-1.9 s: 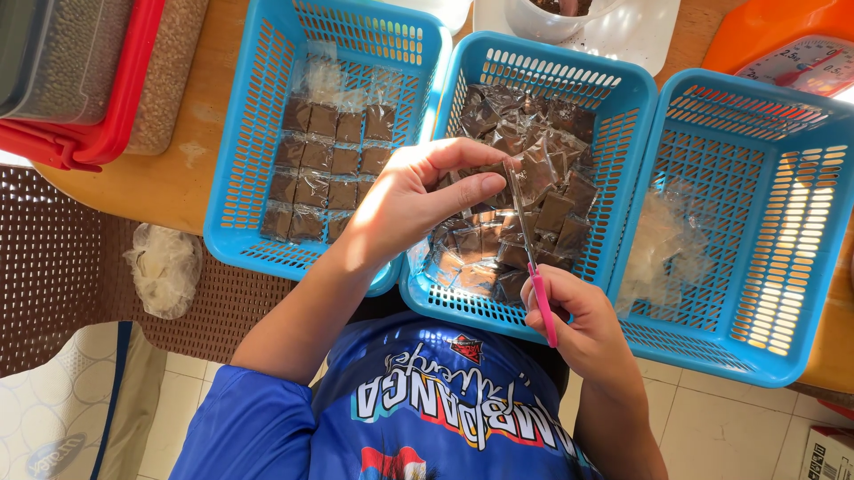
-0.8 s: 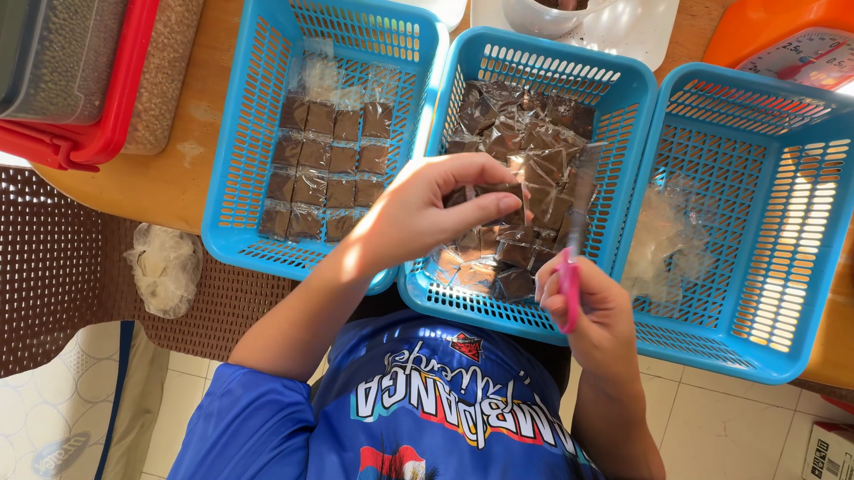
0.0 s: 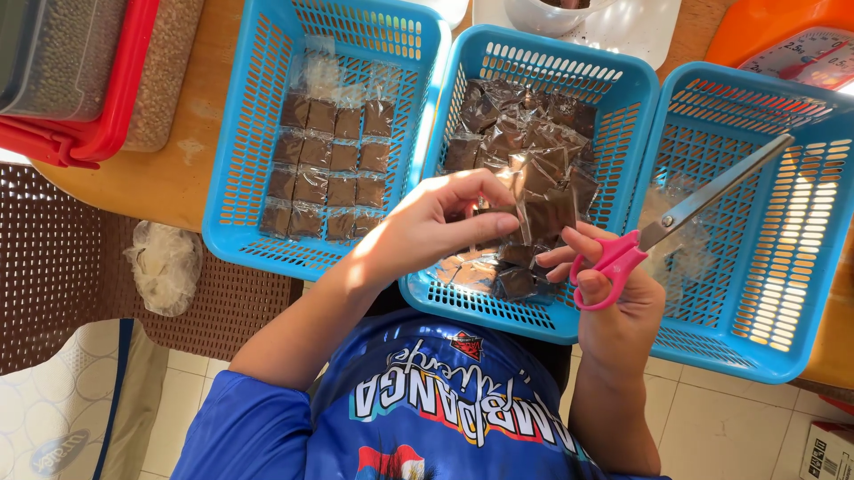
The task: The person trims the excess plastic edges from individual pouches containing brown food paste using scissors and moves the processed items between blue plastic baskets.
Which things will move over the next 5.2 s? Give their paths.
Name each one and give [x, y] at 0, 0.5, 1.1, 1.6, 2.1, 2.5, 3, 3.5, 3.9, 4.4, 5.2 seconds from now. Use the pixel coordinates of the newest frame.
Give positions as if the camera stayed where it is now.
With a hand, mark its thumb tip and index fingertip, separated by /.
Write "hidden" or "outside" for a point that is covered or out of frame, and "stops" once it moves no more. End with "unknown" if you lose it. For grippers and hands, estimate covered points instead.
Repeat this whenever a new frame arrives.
pink-handled scissors: [645, 240] [541, 270] [534, 262] [534, 263] [534, 263] [536, 263] [563, 250] [643, 237] [627, 236] [528, 271] [534, 261]
strip of brown paste pouches: [527, 216] [502, 156] [500, 181] [500, 182] [500, 179] [500, 182] [489, 195] [536, 226] [512, 193] [504, 155] [517, 175]
left hand: [511, 221]/[516, 206] [495, 169]/[494, 167] [511, 191]/[507, 187] [510, 191]/[507, 186] [508, 191]/[507, 176] [513, 202]/[509, 186] [515, 204]/[508, 193] [530, 239]/[533, 210] [507, 201]/[512, 187] [493, 162]/[492, 163] [500, 183]/[489, 184]
right hand: [585, 274]/[569, 238] [530, 368]/[514, 307] [523, 324]/[528, 317] [522, 322]/[529, 315] [519, 313]/[537, 324] [519, 311]/[539, 326] [543, 295]/[548, 309] [587, 273]/[576, 237] [569, 278]/[568, 272] [523, 351]/[516, 312] [536, 320]/[533, 315]

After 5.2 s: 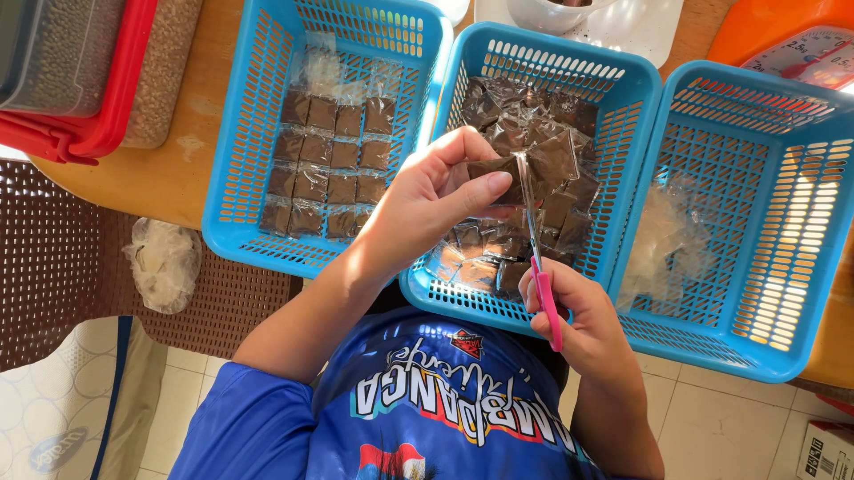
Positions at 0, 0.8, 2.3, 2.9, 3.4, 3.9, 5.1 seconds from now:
pink-handled scissors: [536, 260] [536, 260] [651, 239] [532, 268] [534, 255] [533, 256] [601, 249]
strip of brown paste pouches: [520, 173] [523, 176] [551, 225] [523, 145] [541, 172] [542, 175] hidden
left hand: [504, 180]/[492, 182] [507, 186]/[507, 181] [530, 234]/[530, 227] [491, 165]/[489, 166] [514, 188]/[510, 188] [512, 189]/[503, 189] [544, 232]/[540, 227]
right hand: [538, 319]/[535, 314] [529, 306]/[539, 319] [591, 278]/[580, 241] [522, 360]/[514, 300] [523, 322]/[524, 304] [520, 311]/[529, 312] [556, 285]/[550, 249]

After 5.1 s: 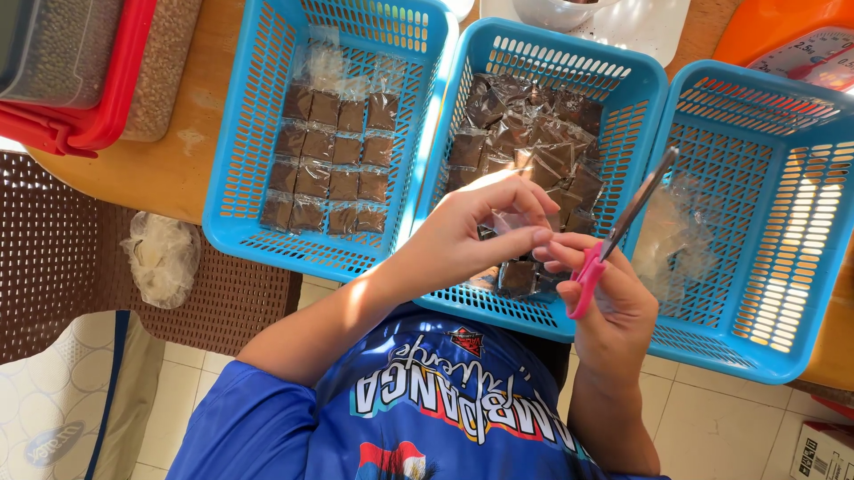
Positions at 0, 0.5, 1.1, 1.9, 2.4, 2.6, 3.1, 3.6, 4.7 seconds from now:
pink-handled scissors: [604, 249] [728, 231] [697, 231] [576, 254] [604, 223] [598, 225] [538, 273] stops
strip of brown paste pouches: [378, 151] [378, 151] [373, 159] [501, 233] [521, 229] [513, 199] [495, 176] [497, 189] [493, 189]
clear plastic offcut: [523, 227] [687, 233] hidden hidden hidden hidden hidden hidden hidden
left hand: [548, 232]/[544, 226] [371, 157]/[369, 149] [364, 170]/[366, 163] [491, 226]/[473, 226] [514, 244]/[506, 232] [509, 207]/[509, 195] [509, 180]/[492, 183] [520, 190]/[499, 192] [510, 192]/[489, 193]
right hand: [559, 285]/[553, 249] [704, 250]/[703, 237] [687, 264]/[682, 266] [564, 305]/[526, 286] [567, 273]/[538, 250] [557, 266]/[542, 249] [552, 356]/[530, 322] [530, 328]/[532, 320] [528, 318]/[541, 330]

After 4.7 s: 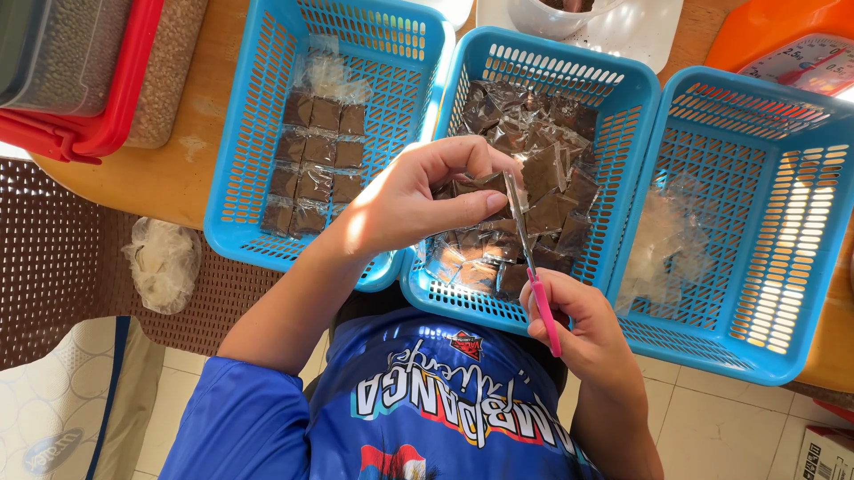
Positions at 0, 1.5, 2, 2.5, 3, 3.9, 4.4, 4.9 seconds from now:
pink-handled scissors: [531, 271] [586, 251] [632, 241] [553, 272] [541, 262] stops
strip of brown paste pouches: [483, 192] [509, 226] [532, 218] [501, 152] [511, 179] [514, 182] [515, 185] [516, 193]
left hand: [503, 196]/[483, 197] [540, 234]/[537, 226] [511, 225]/[511, 213] [488, 166]/[485, 168] [497, 192]/[491, 188] [503, 196]/[491, 192] [500, 199]/[491, 193] [505, 206]/[497, 200]
right hand: [523, 320]/[536, 333] [544, 292]/[537, 254] [583, 281]/[569, 239] [550, 381]/[519, 310] [526, 319]/[530, 310] [525, 319]/[531, 316] [522, 315]/[535, 326] [524, 312]/[536, 325]

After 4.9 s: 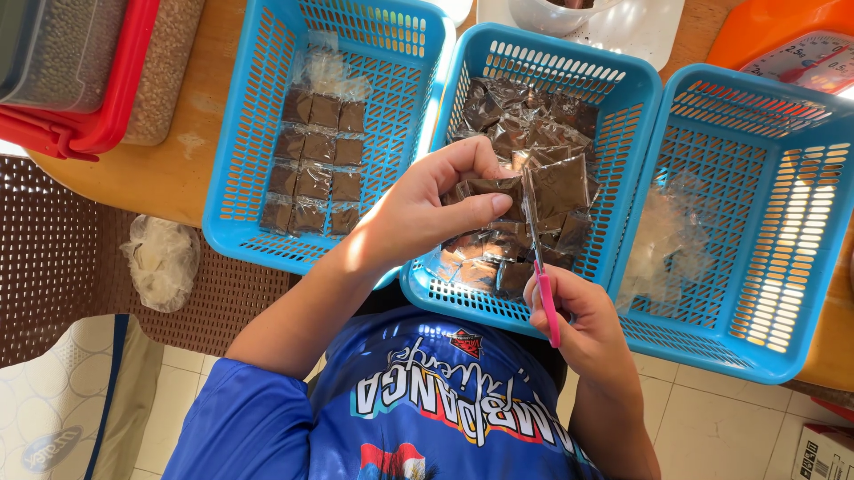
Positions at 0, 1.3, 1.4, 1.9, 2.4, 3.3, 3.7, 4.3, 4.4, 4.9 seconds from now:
pink-handled scissors: [539, 263] [576, 244] [563, 260] [539, 261] [542, 264] [542, 266] [543, 262] [633, 244] [651, 245] [564, 258]
strip of brown paste pouches: [518, 191] [503, 163] [501, 152] [513, 170] [522, 178] [522, 186] [495, 187] [541, 222] [552, 223] [528, 153]
left hand: [506, 204]/[498, 198] [500, 171]/[498, 167] [491, 159]/[493, 156] [510, 177]/[509, 171] [516, 190]/[516, 181] [516, 197]/[515, 191] [525, 197]/[522, 196] [535, 239]/[536, 213] [525, 235]/[524, 217] [494, 161]/[496, 169]
right hand: [525, 310]/[537, 323] [551, 313]/[547, 298] [544, 352]/[532, 295] [530, 326]/[532, 308] [530, 329]/[531, 315] [527, 314]/[539, 325] [528, 302]/[542, 320] [581, 283]/[568, 243] [598, 280]/[585, 239] [547, 363]/[529, 292]

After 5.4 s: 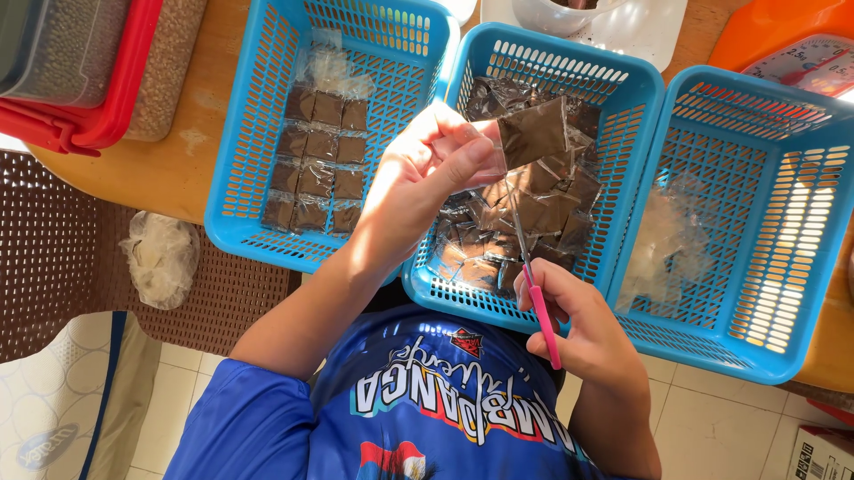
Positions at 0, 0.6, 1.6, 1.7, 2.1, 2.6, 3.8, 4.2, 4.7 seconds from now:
pink-handled scissors: [528, 268] [539, 251] [540, 252] [540, 251] [541, 251] [554, 246] [706, 234] [772, 233] [590, 230]
strip of brown paste pouches: [520, 136] [550, 174] [561, 170] [561, 170] [561, 172] hidden hidden hidden hidden
strip of brown paste pouches: [351, 149] [351, 149] [351, 149] [351, 149] [351, 149] [351, 149] [342, 154] [341, 130] [496, 226]
left hand: [483, 144]/[484, 150] [518, 179]/[516, 179] [523, 176]/[517, 178] [524, 177]/[519, 179] [520, 176]/[512, 179] [520, 168]/[518, 175] [334, 167]/[343, 148] [355, 142]/[351, 137] [483, 226]/[467, 216]
right hand: [521, 350]/[522, 312] [531, 320]/[522, 298] [529, 307]/[531, 308] [527, 307]/[532, 312] [528, 297]/[536, 313] [536, 287]/[541, 302] [697, 270]/[700, 277] [734, 250]/[720, 253] [578, 286]/[538, 272]

